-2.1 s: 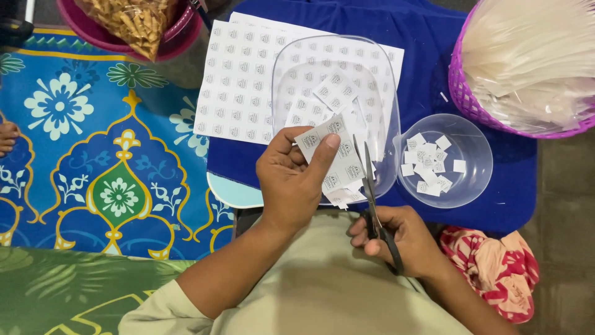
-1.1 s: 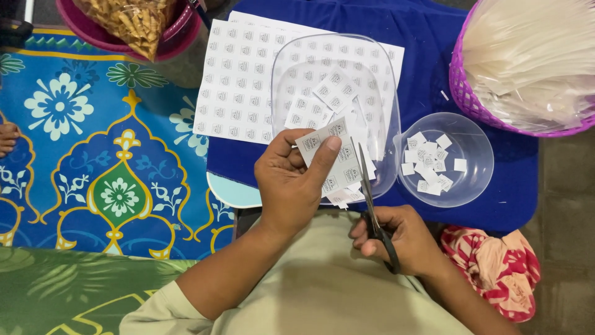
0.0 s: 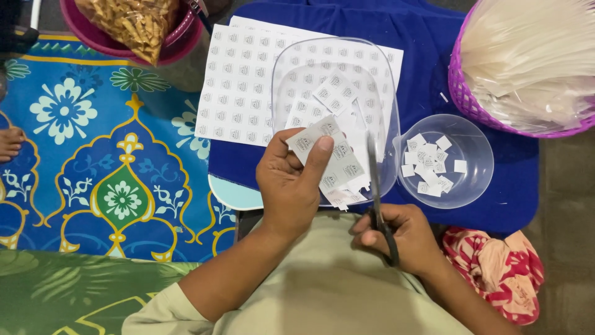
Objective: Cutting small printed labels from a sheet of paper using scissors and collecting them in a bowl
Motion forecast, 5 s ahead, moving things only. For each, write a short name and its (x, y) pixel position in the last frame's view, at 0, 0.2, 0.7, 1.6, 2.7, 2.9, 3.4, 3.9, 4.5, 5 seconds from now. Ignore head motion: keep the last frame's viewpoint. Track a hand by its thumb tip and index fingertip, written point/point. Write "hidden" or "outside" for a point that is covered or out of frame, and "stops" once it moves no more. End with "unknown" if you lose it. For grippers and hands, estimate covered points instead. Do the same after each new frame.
black-handled scissors: (377, 195) (400, 175) (453, 145) (377, 197) (377, 193) (382, 192) (381, 192) (391, 184) (458, 148) (404, 182)
small piece of printed label paper: (325, 154) (334, 160) (359, 163) (337, 142) (335, 145) (339, 151) (339, 153) (337, 153) (370, 176) (345, 133)
left hand: (326, 149)/(316, 137) (332, 154)/(317, 139) (366, 180)/(360, 169) (344, 162)/(337, 140) (345, 167)/(335, 142) (350, 171)/(341, 146) (351, 173)/(341, 147) (345, 169)/(342, 151) (361, 197)/(365, 185) (342, 157)/(344, 161)
right hand: (359, 239)/(359, 232) (364, 213)/(364, 204) (397, 171)/(406, 168) (359, 244)/(354, 222) (357, 239)/(358, 230) (360, 237)/(360, 228) (360, 235)/(361, 229) (363, 218)/(365, 213) (408, 182)/(413, 171) (385, 236)/(374, 201)

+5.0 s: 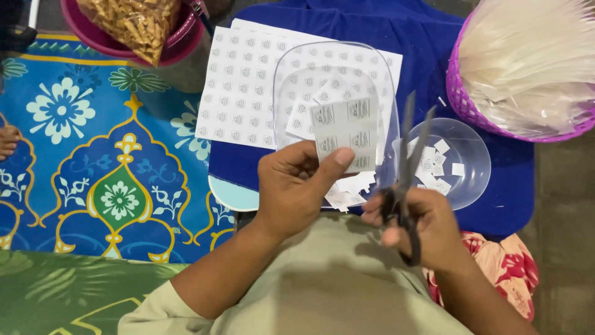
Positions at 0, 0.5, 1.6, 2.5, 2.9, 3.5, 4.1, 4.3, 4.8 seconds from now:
black-handled scissors: (403, 186) (381, 204) (383, 204) (382, 202) (386, 201) (386, 200) (385, 199) (385, 197) (374, 194)
small piece of printed label paper: (345, 137) (337, 130) (349, 139) (347, 146) (358, 162) (358, 168) (357, 170) (356, 168) (343, 160)
left hand: (342, 161)/(344, 164) (342, 158)/(340, 175) (352, 167)/(352, 158) (354, 162)/(349, 145) (364, 179)/(359, 163) (365, 185)/(361, 169) (365, 184)/(360, 174) (364, 182)/(360, 172) (350, 171)/(343, 155)
right hand: (384, 240)/(372, 205) (363, 253)/(359, 223) (367, 258)/(364, 233) (366, 257)/(364, 234) (371, 256)/(366, 231) (367, 252)/(366, 230) (365, 248)/(366, 233) (364, 245)/(366, 233) (360, 234)/(366, 237)

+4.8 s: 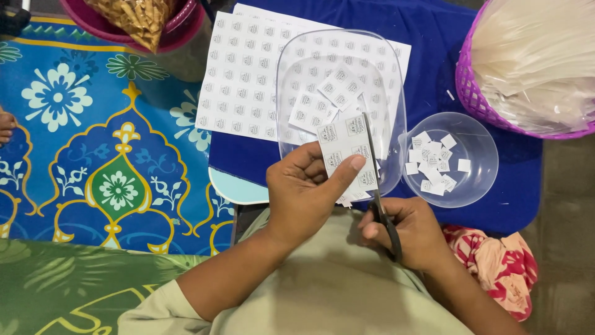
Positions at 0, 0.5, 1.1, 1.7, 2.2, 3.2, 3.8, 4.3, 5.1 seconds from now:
black-handled scissors: (377, 191) (379, 187) (372, 196) (375, 195) (378, 193) (440, 142) (443, 145) (381, 206) (381, 203)
small piece of printed label paper: (348, 156) (337, 146) (330, 131) (333, 140) (339, 148) (358, 156) (358, 160) (325, 114) (351, 147)
left hand: (355, 167)/(348, 151) (329, 144)/(327, 135) (331, 146)/(336, 102) (335, 155)/(349, 116) (341, 163)/(350, 121) (349, 164)/(368, 125) (364, 164)/(372, 140) (326, 118)/(353, 97) (350, 147)/(378, 138)
right hand: (362, 230)/(367, 234) (362, 226)/(363, 226) (356, 244)/(349, 225) (356, 242)/(354, 233) (359, 242)/(362, 234) (385, 172)/(389, 174) (395, 178)/(399, 171) (367, 253)/(364, 232) (367, 252)/(366, 234)

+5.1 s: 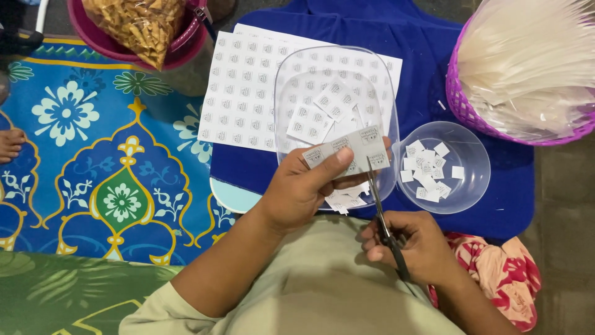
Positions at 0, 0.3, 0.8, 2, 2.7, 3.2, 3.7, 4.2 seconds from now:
black-handled scissors: (379, 209) (381, 206) (377, 205) (369, 202) (424, 163) (418, 157) (439, 165) (390, 201)
small piece of printed label paper: (346, 155) (353, 162) (349, 161) (341, 160) (344, 170) (345, 163) (339, 144) (339, 146)
left hand: (344, 155)/(372, 146) (353, 166)/(376, 156) (343, 149)/(371, 126) (333, 145)/(359, 128) (351, 154)/(373, 140) (356, 152)/(375, 139) (346, 135)/(354, 113) (337, 137)/(343, 116)
right hand: (367, 258)/(366, 240) (366, 255)/(367, 239) (365, 251)/(367, 241) (358, 237)/(363, 241) (386, 191)/(388, 186) (382, 183)/(387, 179) (397, 191)/(401, 186) (370, 234)/(372, 230)

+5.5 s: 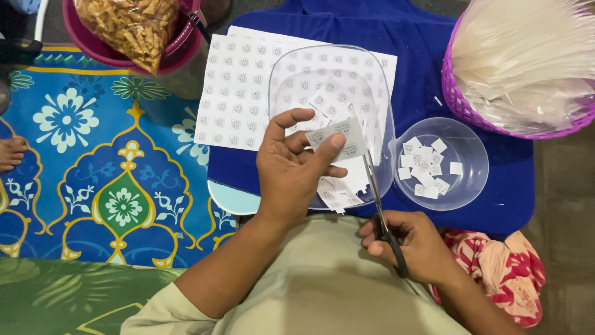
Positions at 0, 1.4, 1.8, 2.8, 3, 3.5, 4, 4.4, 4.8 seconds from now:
small piece of printed label paper: (337, 141) (344, 161) (345, 165) (336, 134) (340, 125) (341, 131) (354, 149) stops
left hand: (336, 145)/(310, 115) (347, 162)/(322, 134) (348, 167)/(322, 136) (319, 130)/(334, 114) (320, 122)/(338, 104) (325, 122)/(345, 105) (343, 143)/(359, 125) (345, 144)/(363, 125) (344, 144)/(365, 124)

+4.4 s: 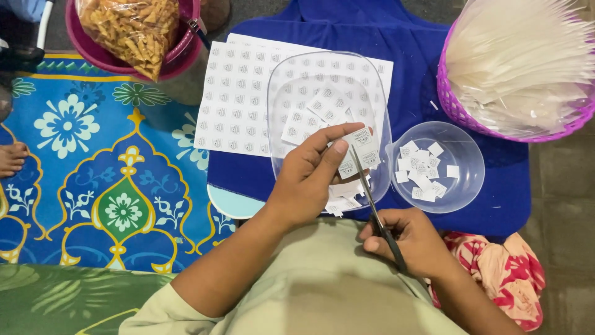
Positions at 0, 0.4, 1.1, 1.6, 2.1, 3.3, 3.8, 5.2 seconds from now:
black-handled scissors: (372, 205) (371, 205) (368, 203) (404, 176) (435, 153) (412, 178) (403, 187) (381, 198)
small piece of printed label paper: (354, 153) (354, 154) (339, 160) (362, 178) (375, 167) (365, 194) (347, 154) hidden
left hand: (342, 147)/(360, 129) (341, 147)/(361, 128) (336, 148)/(349, 123) (355, 168)/(369, 155) (370, 215)/(392, 229) (351, 197)/(350, 192) (334, 160)/(331, 153) (322, 157)/(323, 133)
right hand: (365, 246)/(366, 242) (362, 245)/(365, 245) (360, 239)/(364, 244) (371, 203)/(369, 199) (388, 181)/(392, 182) (381, 202)/(386, 199) (378, 225)/(379, 213) (366, 229)/(368, 234)

